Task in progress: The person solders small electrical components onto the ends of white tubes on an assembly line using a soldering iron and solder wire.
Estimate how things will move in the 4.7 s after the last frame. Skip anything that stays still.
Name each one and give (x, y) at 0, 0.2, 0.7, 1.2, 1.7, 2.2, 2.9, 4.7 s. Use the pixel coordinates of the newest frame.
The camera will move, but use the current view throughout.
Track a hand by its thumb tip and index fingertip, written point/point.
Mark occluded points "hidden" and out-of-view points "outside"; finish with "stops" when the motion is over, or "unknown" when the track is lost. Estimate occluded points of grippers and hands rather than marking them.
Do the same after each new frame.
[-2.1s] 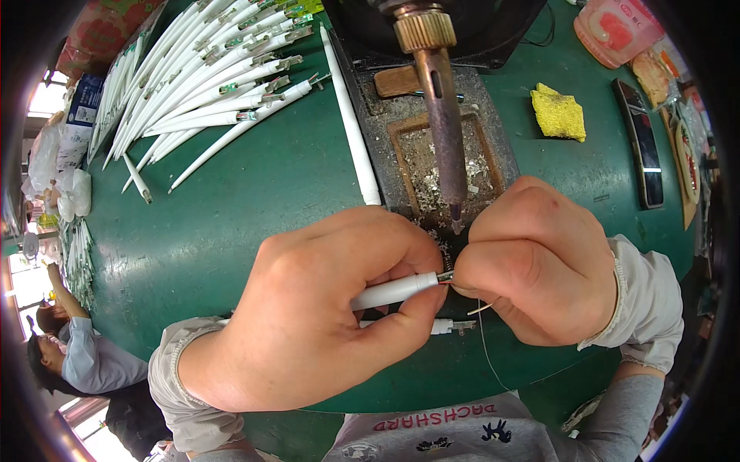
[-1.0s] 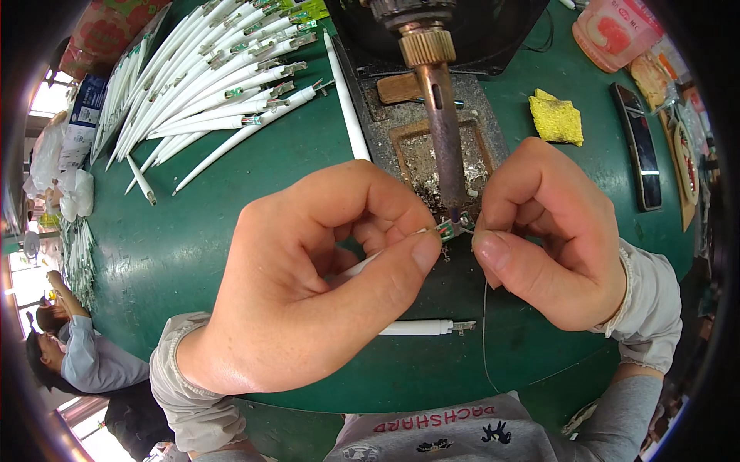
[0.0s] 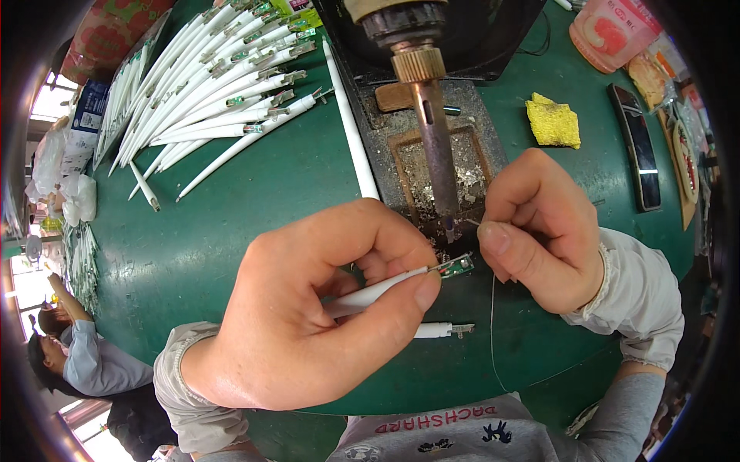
white tube with circuit board: (365, 297) (368, 308) (371, 314) (350, 311) stops
white tube with circuit board: (246, 140) (246, 140) (246, 140) (178, 187) (300, 174) (377, 299) (391, 301) (358, 276)
white tube with circuit board: (208, 133) (208, 133) (208, 133) (208, 133) (202, 148) (217, 198) stops
thin solder wire: (493, 297) (491, 306) (489, 304) (493, 306) (491, 314) (470, 321) (476, 315) (476, 316)
left hand: (407, 299)/(406, 277) (409, 317)/(407, 294) (412, 319)/(418, 297) (305, 136)/(301, 110) (315, 186)/(305, 165) (418, 304)/(414, 275) (427, 305)/(428, 278) (418, 278)/(402, 266)
right hand: (490, 233)/(504, 212) (487, 251)/(499, 227) (481, 245)/(491, 230) (487, 230)/(500, 220) (480, 256)/(494, 233) (480, 279)/(475, 256) (474, 278)/(483, 260) (493, 266)/(505, 235)

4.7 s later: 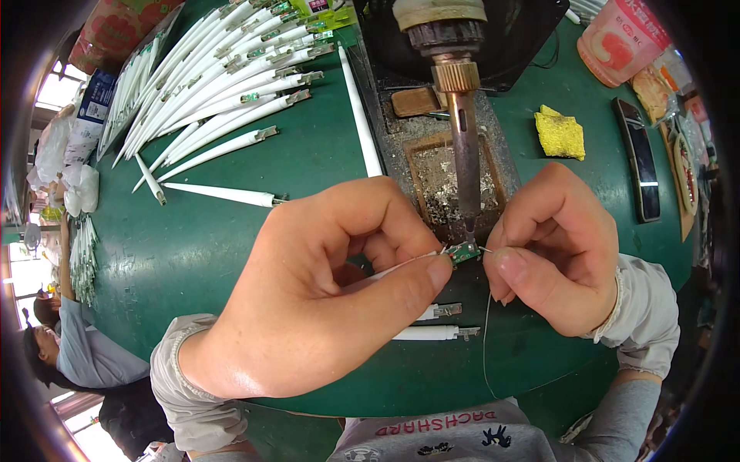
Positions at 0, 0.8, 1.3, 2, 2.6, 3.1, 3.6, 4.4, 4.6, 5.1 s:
white tube with circuit board: (376, 276) (392, 301) (411, 250) (416, 248) (373, 275) (287, 307) stops
white tube with circuit board: (225, 194) (225, 194) (225, 194) (225, 194) (225, 194) (225, 194) (228, 211) (404, 293) stops
thin solder wire: (487, 318) (511, 346) (495, 312) (481, 310) (515, 302) (519, 311) (502, 323) (487, 316) stops
left hand: (433, 279)/(418, 267) (438, 317)/(437, 284) (440, 267)/(429, 240) (443, 269)/(433, 236) (418, 279)/(418, 247) (413, 296)/(422, 277) (269, 219)/(273, 189) (426, 303)/(430, 268) (429, 305)/(428, 277) (435, 304)/(432, 276)
right hand: (504, 269)/(515, 240) (485, 290)/(492, 289) (511, 251)/(518, 224) (496, 261)/(506, 224) (514, 226)/(520, 203) (514, 235)/(518, 218) (484, 272)/(497, 252) (479, 289)/(480, 260) stops

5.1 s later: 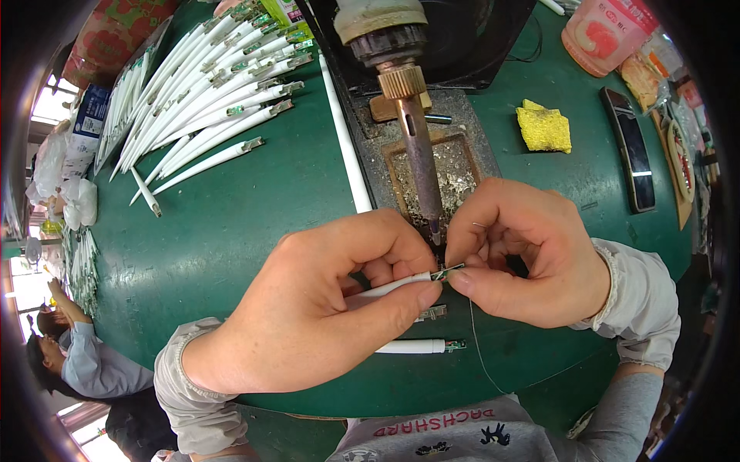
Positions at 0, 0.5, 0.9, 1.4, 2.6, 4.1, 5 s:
white tube with circuit board: (376, 292) (372, 269) (369, 286) (361, 282) (362, 276) (361, 292) (394, 241)
thin solder wire: (472, 312) (470, 307) (480, 319) (477, 306) (483, 324) (477, 339) (468, 309)
left hand: (417, 304)/(413, 277) (419, 282)/(411, 253) (411, 291)/(402, 265) (406, 281)/(401, 264) (402, 278)/(400, 261) (404, 291)/(399, 280) (413, 255)/(398, 231)
right hand: (465, 289)/(462, 258) (474, 265)/(474, 213) (459, 268)/(464, 254) (486, 259)/(490, 209) (481, 279)/(476, 231) (457, 271)/(449, 245) (475, 252)/(479, 228)

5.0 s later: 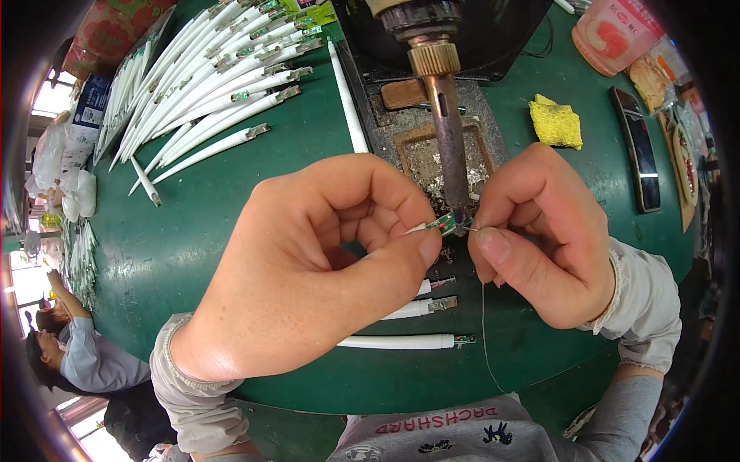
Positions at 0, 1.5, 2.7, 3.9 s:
white tube with circuit board: (410, 232) (352, 297) stops
white tube with circuit board: (208, 151) (190, 142) (381, 290) (424, 239)
thin solder wire: (482, 304) (499, 302) (465, 311) (475, 301)
left hand: (430, 246)/(413, 222) (251, 150)/(255, 123) (419, 294)/(411, 267) (433, 254)/(410, 242)
right hand: (491, 246)/(495, 221) (488, 219)/(498, 204) (476, 279)/(471, 244) (509, 224)/(508, 206)

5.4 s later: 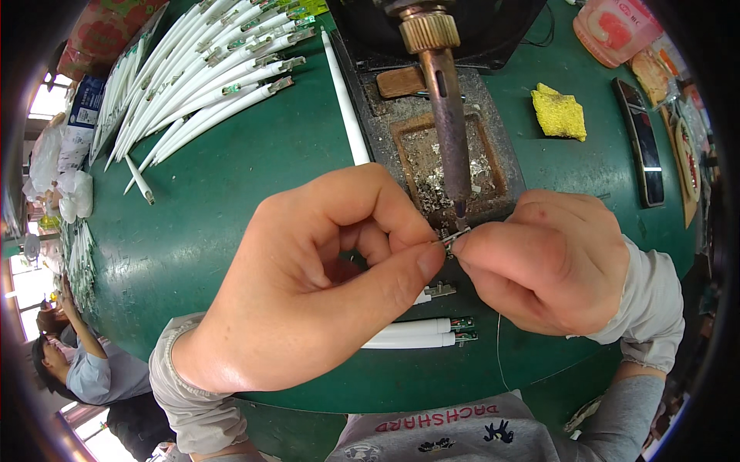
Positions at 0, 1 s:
white tube with circuit board: (428, 247) (416, 233)
left hand: (429, 267)/(410, 252) (434, 252)/(420, 211)
right hand: (475, 237)/(485, 243) (480, 256)/(478, 214)

